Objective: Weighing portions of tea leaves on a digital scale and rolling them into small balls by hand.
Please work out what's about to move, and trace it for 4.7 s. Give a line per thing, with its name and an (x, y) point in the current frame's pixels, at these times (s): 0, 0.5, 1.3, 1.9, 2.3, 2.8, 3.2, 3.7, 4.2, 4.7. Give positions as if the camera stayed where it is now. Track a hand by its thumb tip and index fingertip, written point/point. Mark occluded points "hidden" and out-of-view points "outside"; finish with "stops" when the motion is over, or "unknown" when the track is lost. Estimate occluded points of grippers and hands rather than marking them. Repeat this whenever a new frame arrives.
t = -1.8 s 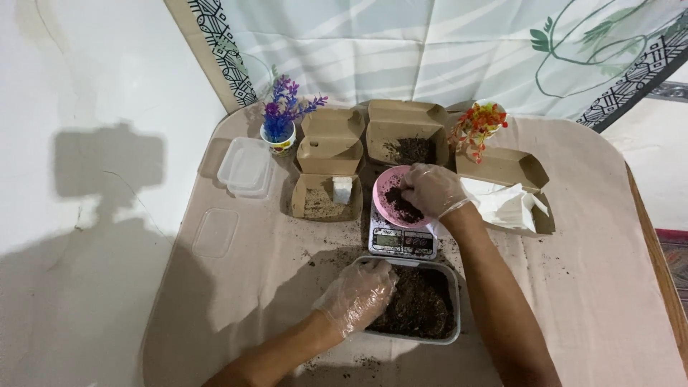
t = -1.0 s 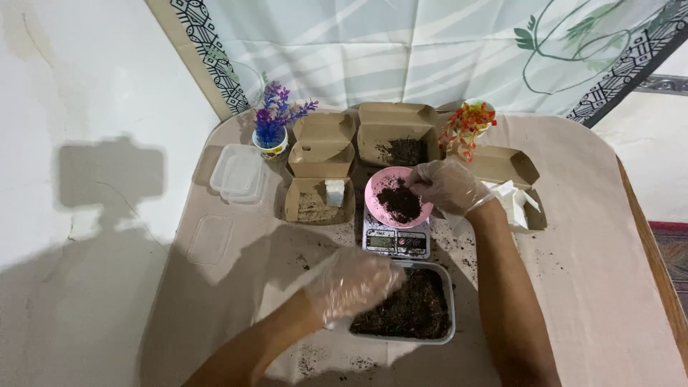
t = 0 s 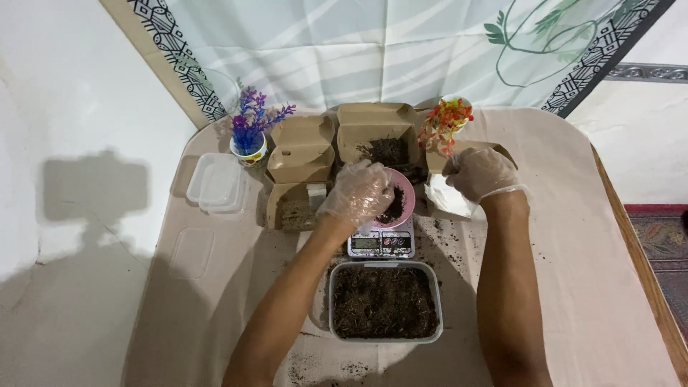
left hand: (391, 190)/(381, 193) (375, 159)/(369, 164) (384, 202)/(380, 199) (396, 202)/(389, 202) (380, 175)/(386, 172) (376, 193)/(383, 183) (379, 194)/(375, 198) (373, 167)/(367, 172) (388, 190)/(382, 194) (385, 181)/(380, 184)
right hand: (444, 181)/(457, 173) (440, 193)/(440, 183) (451, 182)/(459, 176) (449, 176)/(455, 171) (437, 176)/(440, 172) (435, 181)/(443, 173) (446, 175)/(454, 171) (460, 166)/(458, 166) (462, 172)/(456, 172) (458, 174)/(451, 177)

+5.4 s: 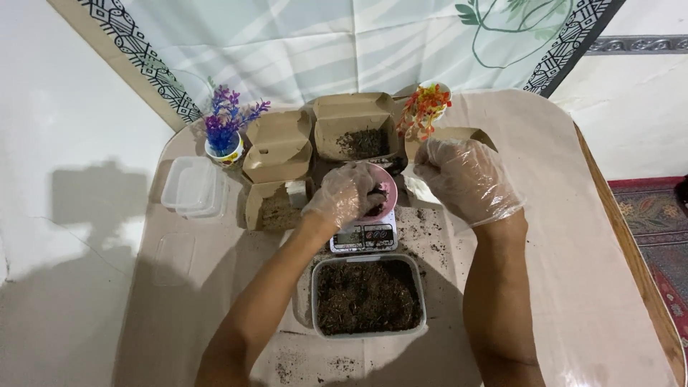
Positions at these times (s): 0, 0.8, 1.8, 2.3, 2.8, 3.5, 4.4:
small white tea pouch: hidden hidden hidden hidden hidden (401, 161) (373, 142)
left hand: (366, 186)/(361, 188) (362, 173)/(357, 175) (365, 180)/(361, 181) (357, 175)/(353, 175) (347, 161)/(360, 152) (377, 159)/(401, 172) (350, 140)/(374, 152)
right hand: (425, 167)/(420, 169) (420, 167)/(419, 169) (418, 164)/(424, 174) (421, 162)/(418, 169) (424, 164)/(423, 168) (406, 134)/(403, 132) (383, 156)/(379, 147)

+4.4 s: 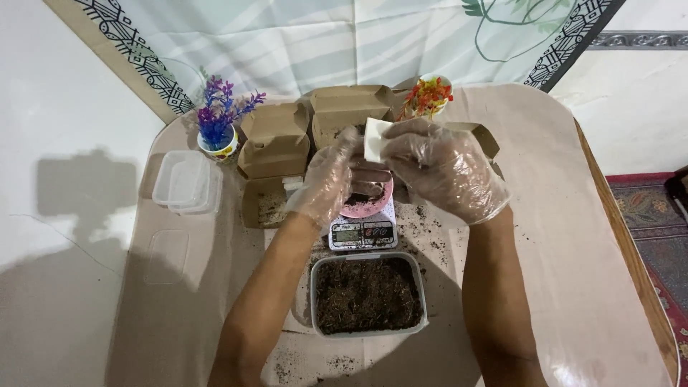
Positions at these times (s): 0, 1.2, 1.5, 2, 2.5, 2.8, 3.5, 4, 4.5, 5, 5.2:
small white tea pouch: (377, 141) (377, 150) (367, 149) (360, 157) (368, 167) (371, 175) (365, 175) (365, 185) (366, 187) (362, 181) (365, 177)
left hand: (354, 138)/(377, 150) (387, 173)/(367, 114) (385, 167)/(376, 150) (381, 176)/(383, 161) (392, 196)/(395, 172) (389, 201)/(398, 175) (374, 186)/(384, 165) (384, 201)/(389, 181) (387, 206)/(392, 187) (382, 205)/(369, 156) (376, 177)/(369, 162)
right hand: (389, 156)/(384, 146) (381, 152)/(379, 136) (368, 153)/(367, 132) (372, 172)/(372, 133) (377, 169)/(374, 155) (389, 176)/(381, 166) (391, 185)/(387, 184) (374, 195)/(365, 160) (365, 199)/(363, 193) (366, 194)/(365, 184) (361, 187)/(378, 161)

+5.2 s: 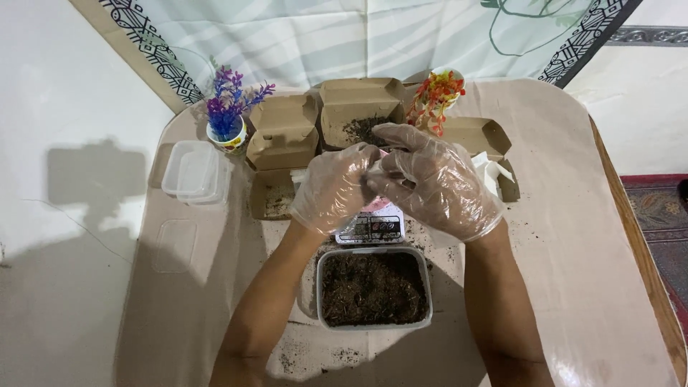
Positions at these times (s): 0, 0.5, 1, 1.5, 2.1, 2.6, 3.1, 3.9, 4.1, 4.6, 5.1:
pink plastic bowl: (372, 186) (372, 186) (372, 186) (359, 178) (365, 165) (364, 173) stops
small white tea pouch: (375, 169) (377, 162) (344, 149) (343, 158) (323, 140) (336, 151) (336, 154) (342, 158) (343, 160) (341, 160) (339, 155)
left hand: (386, 169)/(379, 154) (390, 168)/(386, 140) (344, 158)/(339, 153) (337, 171)/(334, 167) (325, 143)/(317, 138) (340, 162)/(330, 158) (339, 165)/(330, 162) (339, 173)/(337, 167) (339, 171)/(338, 168) (338, 171)/(336, 166) (338, 167)/(334, 159)
right hand: (372, 178)/(391, 151) (385, 167)/(384, 164) (386, 168)/(391, 169) (388, 165)/(396, 159) (410, 171)/(401, 153) (393, 158)/(387, 148) (392, 158)/(387, 155) (381, 179)/(381, 181) (363, 180)/(365, 181) (351, 196)/(349, 183) (366, 182)/(368, 175)

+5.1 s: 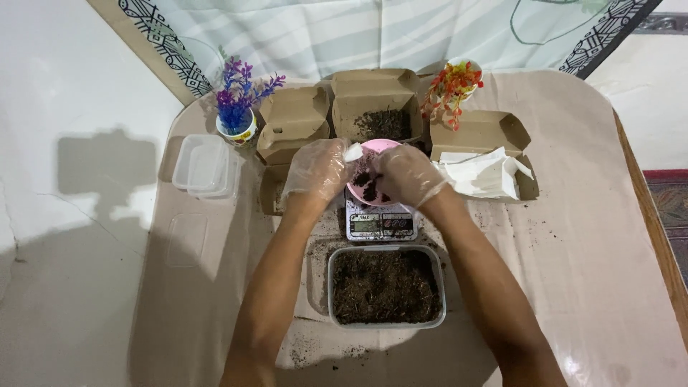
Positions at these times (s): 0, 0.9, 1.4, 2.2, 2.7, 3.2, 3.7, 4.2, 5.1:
small white tea pouch: (353, 153) (370, 159) (368, 158) (362, 154) (371, 159) (372, 161) (366, 144) (363, 142) (374, 150)
left hand: (351, 165)/(347, 156) (378, 176)/(366, 168) (378, 178)/(367, 167) (365, 172)/(363, 154) (387, 177)/(375, 163) (390, 183)/(378, 164) (376, 161)/(364, 158) (382, 156)/(361, 157) (397, 164)/(382, 151)
right hand: (379, 180)/(381, 173) (381, 153)/(373, 141) (383, 142)/(380, 134) (393, 181)/(392, 174) (385, 148)/(380, 143) (383, 150)/(373, 141) (391, 179)/(403, 165) (362, 193)/(371, 172) (390, 142)/(391, 132)

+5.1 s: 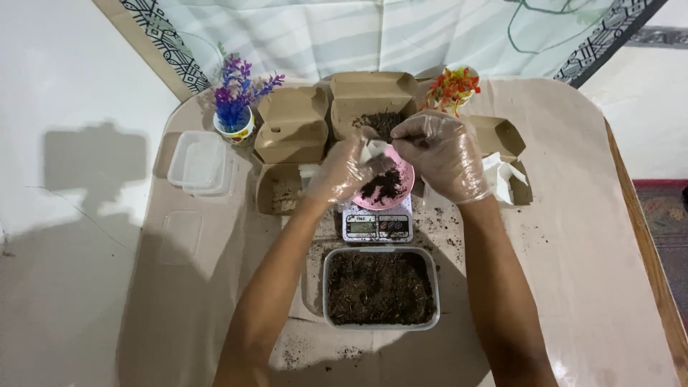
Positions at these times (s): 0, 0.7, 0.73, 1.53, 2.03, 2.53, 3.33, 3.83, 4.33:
left hand: (395, 165)/(380, 151) (403, 169)/(397, 145) (402, 169)/(397, 145) (396, 168)/(394, 151) (390, 166)/(385, 154) (398, 170)/(387, 157) (385, 159)/(363, 161) (379, 157)/(368, 148) (396, 168)/(386, 148)
right hand: (388, 143)/(390, 133) (382, 148)/(373, 138) (382, 148)/(373, 138) (386, 151)/(390, 136) (481, 251)/(467, 208) (536, 306)/(526, 267) (383, 199)/(394, 187) (386, 165)/(388, 162) (379, 141)/(375, 138)

